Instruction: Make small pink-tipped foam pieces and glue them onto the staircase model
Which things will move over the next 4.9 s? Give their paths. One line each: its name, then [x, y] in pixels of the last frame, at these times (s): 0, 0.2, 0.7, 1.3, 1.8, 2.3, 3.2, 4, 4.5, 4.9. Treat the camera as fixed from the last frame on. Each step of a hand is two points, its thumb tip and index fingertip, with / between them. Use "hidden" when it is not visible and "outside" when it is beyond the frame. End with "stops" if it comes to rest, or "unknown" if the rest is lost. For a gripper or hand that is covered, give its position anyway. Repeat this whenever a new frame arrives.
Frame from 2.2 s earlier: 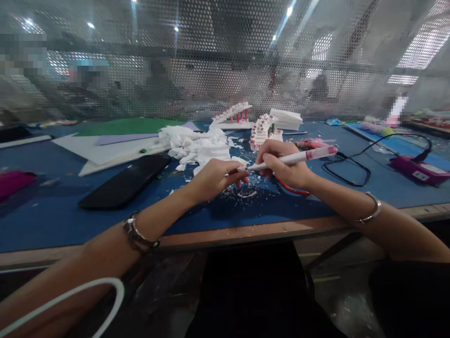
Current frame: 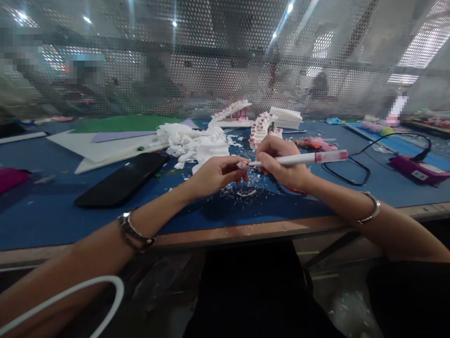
left hand: [248, 171]/[251, 172] [249, 172]/[255, 172] [244, 165]/[254, 160] [244, 165]/[246, 166] [244, 165]/[245, 164] [247, 167]/[247, 167] [245, 167]/[246, 156] stops

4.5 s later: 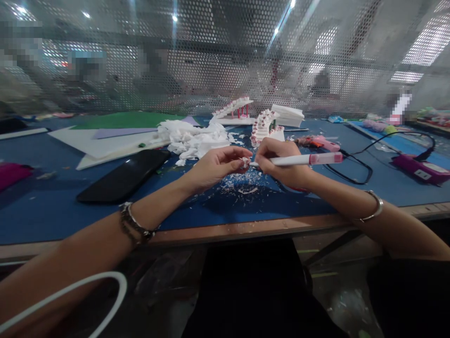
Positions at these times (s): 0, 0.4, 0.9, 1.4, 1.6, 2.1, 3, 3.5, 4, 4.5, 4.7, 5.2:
white and pink marker pen: [297, 161] [300, 162] [299, 160] [296, 176] [295, 178] [302, 162] [302, 159] [303, 158] [301, 163] [300, 165] [302, 166] [303, 168]
left hand: [247, 163]/[250, 156] [247, 163]/[251, 155] [246, 163]/[251, 153] [246, 162]/[241, 165] [247, 162]/[246, 158] [245, 160]/[245, 162] [247, 165]/[242, 167] stops
right hand: [258, 160]/[262, 164] [258, 161]/[262, 166] [259, 159]/[263, 164] [254, 168]/[258, 174] [253, 170]/[256, 175] [258, 157]/[261, 162] [260, 157]/[263, 163] [262, 156]/[264, 163] [258, 162]/[262, 167] stops

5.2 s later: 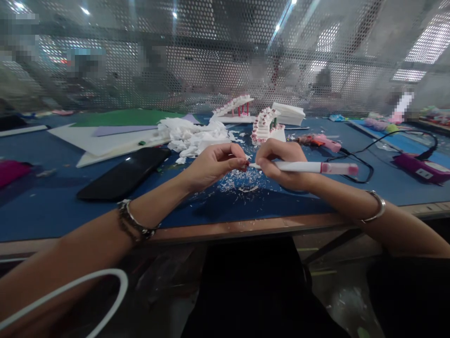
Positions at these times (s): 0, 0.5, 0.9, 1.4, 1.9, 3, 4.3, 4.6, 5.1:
small white foam piece: [247, 163] [247, 161] [246, 159] [245, 159] [245, 158] [243, 153] [248, 159] stops
left hand: [247, 163]/[241, 165] [247, 162]/[241, 164] [246, 159]/[241, 162] [245, 158]/[240, 162] [244, 157]/[241, 155] [245, 156]/[248, 147] [248, 160]/[243, 159] stops

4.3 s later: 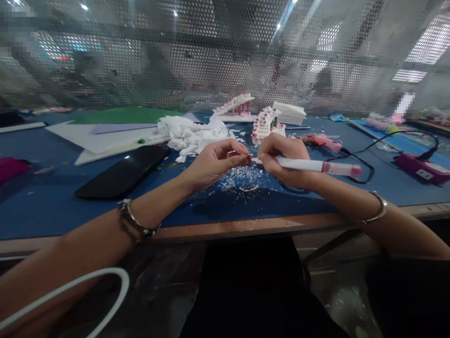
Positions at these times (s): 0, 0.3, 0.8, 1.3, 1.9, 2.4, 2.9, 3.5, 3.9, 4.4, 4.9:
white and pink marker pen: [307, 165] [306, 167] [303, 167] [305, 169] [302, 175] [302, 175] [309, 168] [308, 165] [309, 167] [308, 168] [300, 177]
left hand: [249, 159]/[244, 158] [248, 158]/[244, 157] [248, 158]/[244, 156] [246, 153]/[243, 155] [246, 151]/[247, 148] [247, 150]/[251, 157] [249, 155]/[249, 154] [249, 157]/[248, 156] [249, 158]/[248, 158] stops
right hand: [263, 159]/[265, 163] [263, 157]/[263, 162] [263, 158]/[263, 162] [264, 158]/[264, 163] [258, 164]/[256, 168] [259, 163]/[257, 168] [264, 158]/[262, 163] [264, 156]/[262, 161] [263, 158]/[261, 163] [263, 157]/[262, 162] [257, 165]/[256, 170]

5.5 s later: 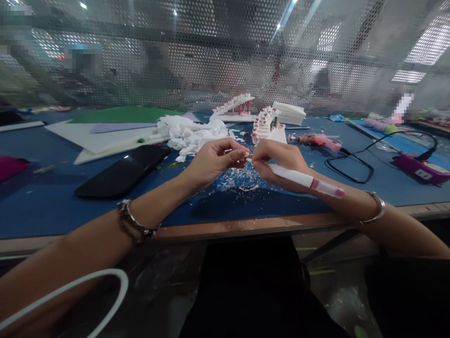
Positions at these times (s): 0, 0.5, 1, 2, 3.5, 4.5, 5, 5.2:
white and pink marker pen: [297, 177] [300, 177] [298, 182] [301, 175] [307, 175] [306, 175] [295, 180] [295, 177]

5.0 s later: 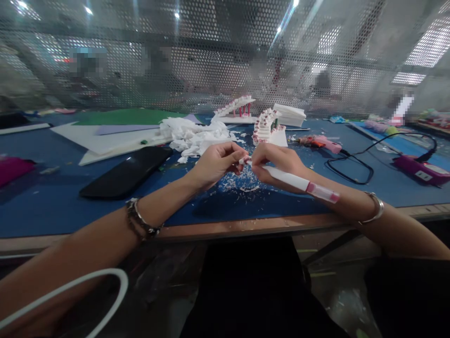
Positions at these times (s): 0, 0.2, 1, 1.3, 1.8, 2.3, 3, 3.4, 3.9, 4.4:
white and pink marker pen: [295, 180] [294, 177] [301, 176] [298, 180] [307, 169] [306, 169] [304, 166] [306, 168] [302, 178] [304, 173]
right hand: [254, 168]/[255, 169] [254, 164]/[256, 166] [256, 166]/[257, 167] [257, 165]/[258, 170] [260, 160]/[263, 163] [260, 159]/[264, 161] [261, 157]/[263, 162] [262, 156]/[266, 161] [259, 165]/[260, 170] [259, 162]/[260, 166]

